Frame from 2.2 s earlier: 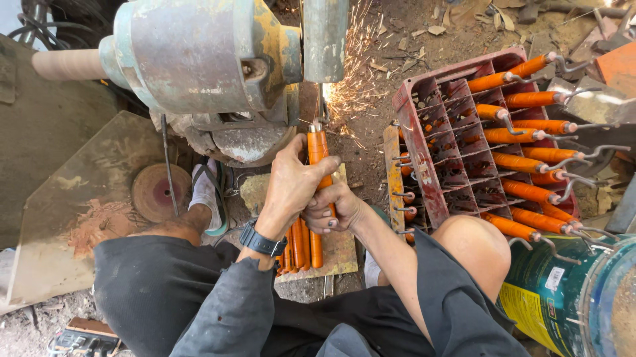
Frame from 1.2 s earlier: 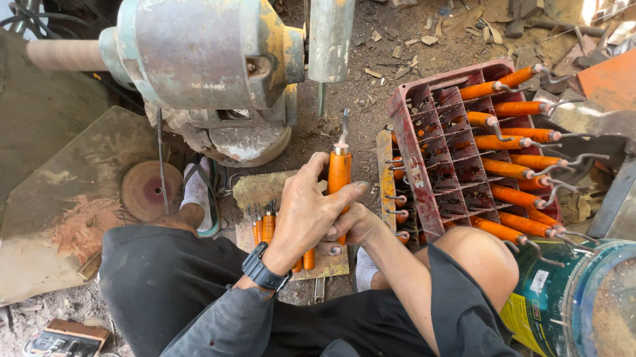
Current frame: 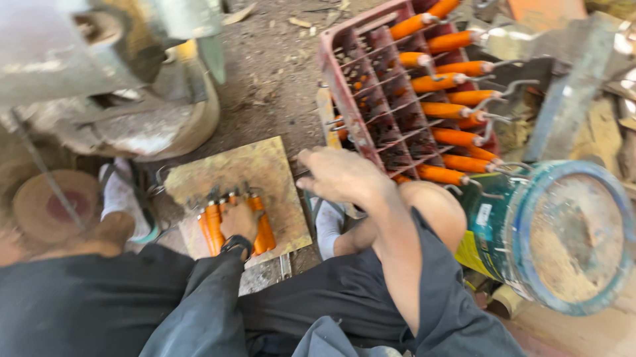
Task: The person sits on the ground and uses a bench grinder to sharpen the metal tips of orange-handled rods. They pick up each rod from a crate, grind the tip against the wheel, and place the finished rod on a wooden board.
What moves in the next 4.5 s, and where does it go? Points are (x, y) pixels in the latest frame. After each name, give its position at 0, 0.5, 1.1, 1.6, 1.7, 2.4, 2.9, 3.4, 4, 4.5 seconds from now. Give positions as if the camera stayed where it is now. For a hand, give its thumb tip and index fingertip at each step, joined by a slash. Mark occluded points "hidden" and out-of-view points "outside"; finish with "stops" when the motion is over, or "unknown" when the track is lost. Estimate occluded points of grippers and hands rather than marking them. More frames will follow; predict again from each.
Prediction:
orange-handled rod with bent metal tip: (414, 60) (410, 53) (373, 127) (298, 119) (291, 117) (281, 101) (277, 106) (275, 103) (277, 103) (279, 111)
left hand: (256, 212)/(243, 207) (295, 172)/(284, 167) (352, 180)/(336, 144) (307, 155)/(297, 134) (301, 146)/(298, 127) (271, 89)/(280, 86) (267, 100)/(278, 96) (265, 95)/(274, 94) (265, 96)/(272, 91) (268, 108)/(276, 104)
right hand: (298, 184)/(306, 165) (428, 66)/(433, 65) (374, 29)/(376, 63) (299, 64)/(318, 52) (278, 102)/(291, 90) (267, 111)/(261, 103) (266, 117)/(261, 108) (261, 112)/(257, 104) (262, 113)/(257, 104) (264, 123)/(261, 115)

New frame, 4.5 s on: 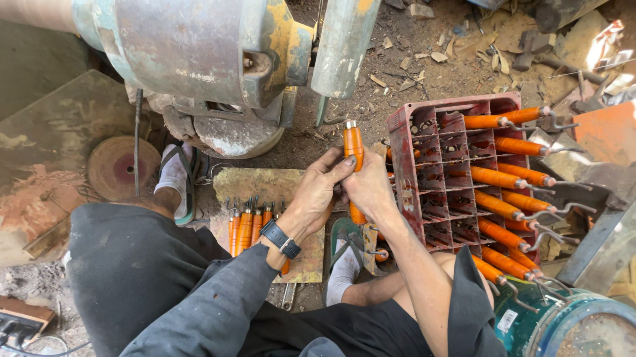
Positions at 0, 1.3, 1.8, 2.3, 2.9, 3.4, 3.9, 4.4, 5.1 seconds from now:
orange-handled rod with bent metal tip: (355, 162) (357, 159) (356, 163) (341, 183) (333, 174) (331, 167) stops
left hand: (352, 160)/(357, 157) (353, 156)/(358, 150) (352, 163)/(358, 155) (348, 174)/(344, 158) (343, 170)/(340, 163) (338, 160)/(338, 154) (337, 155)/(338, 150) (337, 159)/(338, 152) (337, 154)/(339, 147)
right hand: (339, 168)/(338, 160) (338, 163)/(340, 155) (339, 168)/(338, 162) (332, 191)/(327, 177) (324, 182)/(318, 177) (322, 172)/(317, 166) (320, 167)/(315, 161) (321, 172)/(314, 167) (321, 168)/(315, 162)

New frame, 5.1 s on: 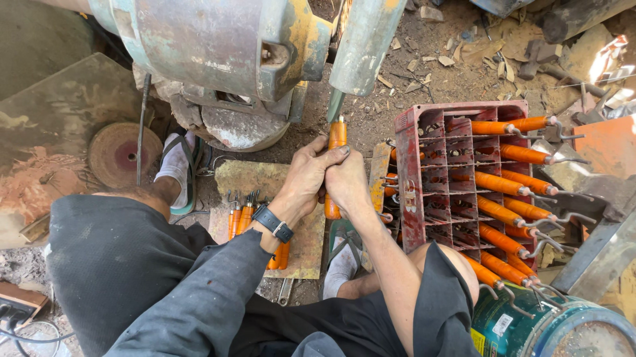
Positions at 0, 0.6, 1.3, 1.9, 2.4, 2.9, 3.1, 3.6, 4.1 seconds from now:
orange-handled rod with bent metal tip: (336, 159) (329, 177) (369, 168) (357, 160) (352, 156) (352, 155) (351, 157) (349, 161) (350, 154)
left hand: (345, 149)/(345, 143) (339, 162)/(329, 155) (370, 163)/(370, 147) (359, 158)/(366, 151) (356, 151)/(361, 147) (355, 149)/(361, 145) (354, 151)/(360, 147) (351, 155)/(359, 149) (352, 147)/(359, 145)
right hand: (326, 162)/(320, 157) (316, 178)/(317, 181) (354, 178)/(371, 158) (350, 171)/(356, 159) (342, 169)/(345, 155) (344, 164)/(348, 152) (342, 167)/(348, 159) (341, 170)/(349, 162) (343, 161)/(346, 154)

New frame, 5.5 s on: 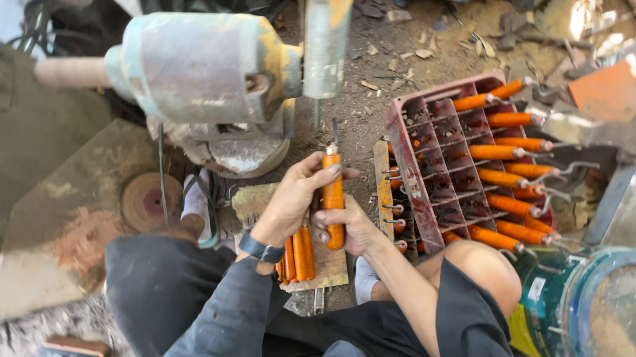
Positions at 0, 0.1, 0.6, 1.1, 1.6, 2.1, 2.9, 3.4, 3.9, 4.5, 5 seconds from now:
orange-handled rod with bent metal tip: (333, 191) (326, 193) (302, 183) (297, 176) (296, 174) (297, 172) (302, 171) (297, 172) (295, 176) (306, 180) (315, 181)
left hand: (334, 169)/(339, 164) (328, 166)/(333, 159) (313, 156)/(313, 148) (310, 158)/(309, 144) (307, 160)/(307, 148) (307, 158)/(308, 146) (308, 156)/(311, 156) (307, 157)/(305, 149) (307, 162)/(303, 154) (319, 163)/(306, 160) (331, 165)/(314, 164)
right hand: (317, 216)/(314, 203) (312, 216)/(311, 207) (286, 208)/(284, 200) (273, 193)/(277, 190) (277, 185)/(278, 183) (277, 185)/(284, 176) (284, 183)/(306, 166) (277, 184)/(290, 168) (276, 189)/(275, 193) (296, 212)/(308, 214) (310, 213)/(322, 219)

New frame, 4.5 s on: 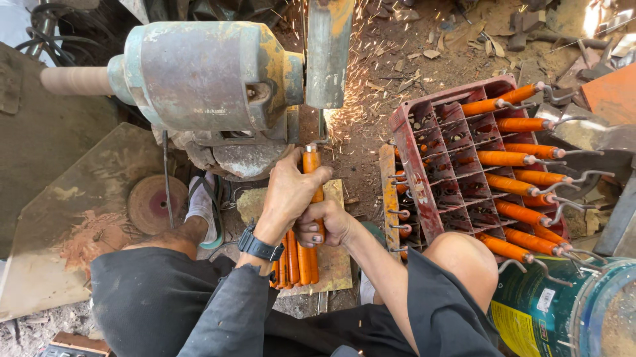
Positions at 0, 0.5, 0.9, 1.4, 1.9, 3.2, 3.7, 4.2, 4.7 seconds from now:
orange-handled rod with bent metal tip: (313, 186) (321, 188) (336, 210) (290, 241) (298, 251) hidden hidden hidden hidden
orange-handled rod with bent metal tip: hidden hidden hidden hidden hidden (372, 171) (379, 158) (364, 161) (378, 158)
left hand: (325, 170)/(312, 165) (337, 172)/(319, 170) (362, 202)/(334, 193) (301, 225)/(290, 212) (303, 236)/(289, 221) (375, 198)/(357, 179) (367, 162)/(368, 165) (365, 158)/(358, 146) (375, 161)/(370, 152)
right hand: (303, 218)/(316, 220) (317, 220)/(330, 226) (333, 249)/(325, 248) (330, 242)/(340, 233) (411, 223)/(420, 207) (377, 157)/(381, 155) (362, 165)/(365, 150) (352, 167)/(349, 156) (380, 186)/(397, 154)

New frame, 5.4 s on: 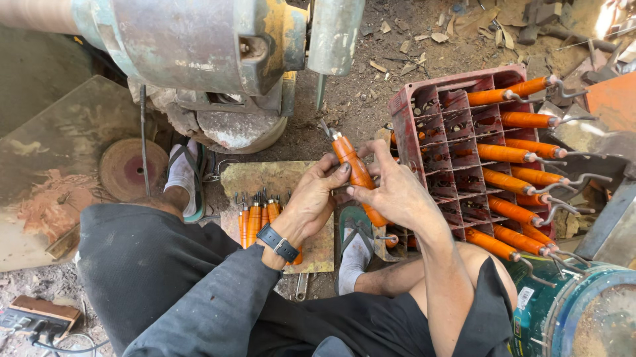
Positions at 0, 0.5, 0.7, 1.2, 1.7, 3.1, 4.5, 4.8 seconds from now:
orange-handled rod with bent metal tip: (355, 172) (350, 173) (347, 173) (372, 150) (357, 141) (355, 135) stops
left hand: (346, 165)/(352, 156) (344, 164)/(349, 156) (339, 162)/(347, 154) (358, 146)/(364, 140) (360, 134)/(359, 121) stops
right hand: (349, 191)/(364, 148) (341, 187)/(359, 172) (341, 186)/(363, 172) (356, 155)/(359, 139) (346, 154)/(344, 139) (344, 145)/(342, 131) stops

